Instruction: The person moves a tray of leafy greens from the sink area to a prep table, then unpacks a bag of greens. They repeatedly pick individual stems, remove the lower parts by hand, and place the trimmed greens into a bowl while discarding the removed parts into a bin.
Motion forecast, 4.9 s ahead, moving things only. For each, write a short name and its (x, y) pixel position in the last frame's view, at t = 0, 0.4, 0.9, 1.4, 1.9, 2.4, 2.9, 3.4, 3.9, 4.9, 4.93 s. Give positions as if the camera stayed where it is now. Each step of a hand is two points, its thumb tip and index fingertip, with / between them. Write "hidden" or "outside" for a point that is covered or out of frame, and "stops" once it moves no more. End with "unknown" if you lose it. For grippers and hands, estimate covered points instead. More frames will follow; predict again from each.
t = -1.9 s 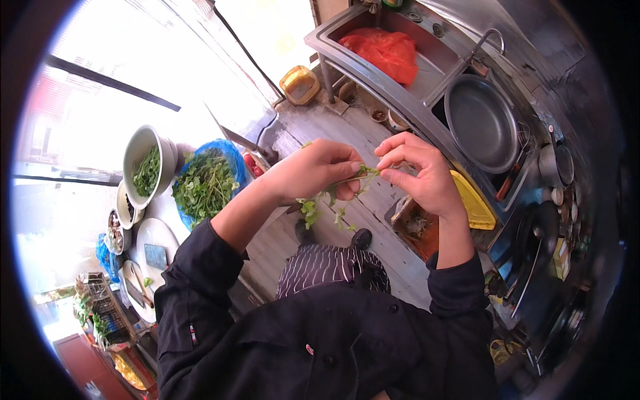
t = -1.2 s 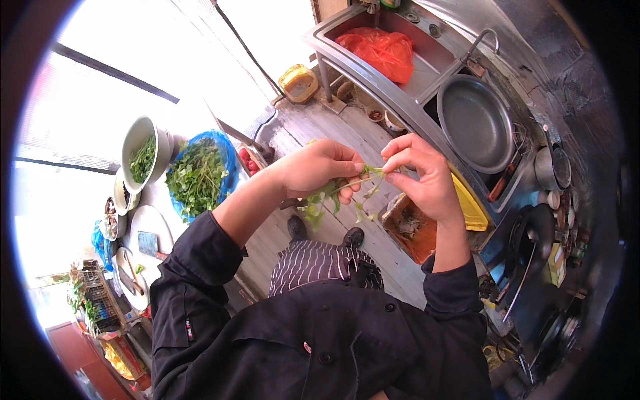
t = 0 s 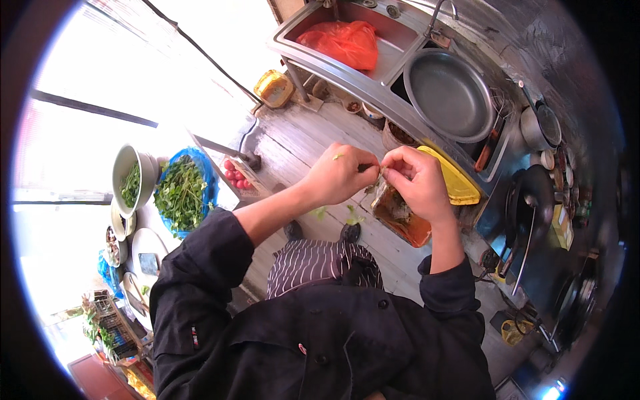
small cilantro sprig: (352, 192) (333, 183) (241, 180) (127, 177) hidden hidden hidden hidden hidden hidden hidden
leafy cilantro stalk with root: hidden hidden hidden hidden (194, 184) (163, 193) (126, 167) (133, 182) (135, 182) (136, 177) (136, 177)
left hand: (373, 171)/(374, 171) (328, 128)/(334, 135) (216, 137)/(225, 140) (114, 154)/(114, 150) (168, 209)/(166, 202) (172, 183)/(179, 169) (122, 182)/(124, 171) (129, 179)/(136, 166) (132, 180)/(139, 169) (133, 172)/(137, 162) (133, 171)/(138, 162)
right hand: (385, 171)/(384, 166) (440, 197)/(442, 194) (422, 211)/(421, 206) (256, 161)/(255, 158) (200, 172)/(194, 176) (149, 173)/(143, 169) (125, 144)/(127, 138) (126, 161)/(126, 155) (130, 161)/(128, 155) (126, 163)/(134, 162) (126, 162)/(134, 162)

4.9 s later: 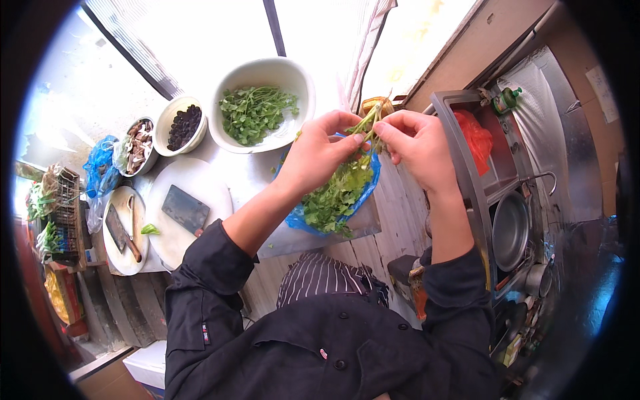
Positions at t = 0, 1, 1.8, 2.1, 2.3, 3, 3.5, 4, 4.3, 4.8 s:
leafy cilantro stalk with root: (358, 145) (441, 194) (506, 269) (509, 274) (507, 270) (508, 264) (505, 259) (504, 256) (504, 240) (503, 234)
left hand: (361, 136)/(362, 126) (444, 170)/(449, 167) (515, 252)/(518, 253) (517, 257)/(520, 256) (513, 254)/(518, 252) (509, 247)/(514, 248) (507, 239)/(511, 244) (508, 231)/(512, 238) (506, 215)/(512, 225) (510, 205)/(517, 217)
right hand: (380, 124)/(378, 130) (479, 273)/(477, 276) (513, 282)/(516, 276) (514, 276)/(520, 265) (507, 279)/(513, 265) (513, 280)/(516, 277) (505, 276)/(506, 276) (505, 291)/(504, 293) (495, 307)/(493, 309) (477, 302)/(474, 302)

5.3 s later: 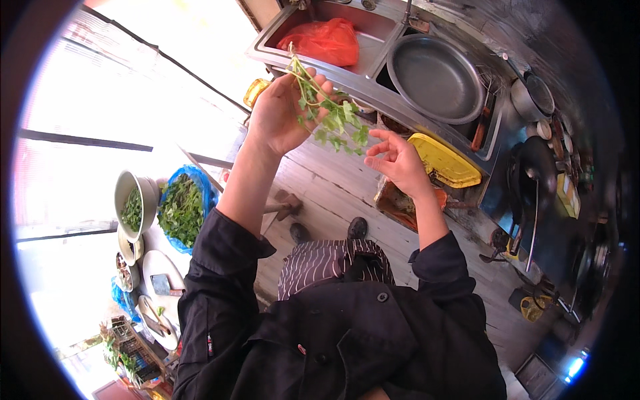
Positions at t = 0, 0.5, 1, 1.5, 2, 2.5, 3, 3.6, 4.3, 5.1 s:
leafy cilantro stalk with root: (324, 105) (295, 102) (313, 118) (351, 146) (359, 151) (354, 157) (356, 174) (371, 182) (375, 206) (135, 216)
left hand: (292, 74)/(312, 71) (262, 75)/(280, 69) (305, 87)/(330, 89) (359, 123)/(378, 121) (367, 127)/(381, 132) (369, 140)/(380, 144) (369, 160)/(378, 166) (378, 153)/(390, 169) (397, 164)/(397, 180) (116, 183)/(128, 181)
right hand: (368, 160)/(372, 137) (397, 146)/(394, 145) (425, 134)/(422, 138) (398, 126)/(397, 130) (396, 123)/(393, 115) (404, 126)/(401, 118) (394, 151)/(383, 131) (398, 164)/(393, 156) (420, 163)/(415, 160) (398, 211)/(398, 207)

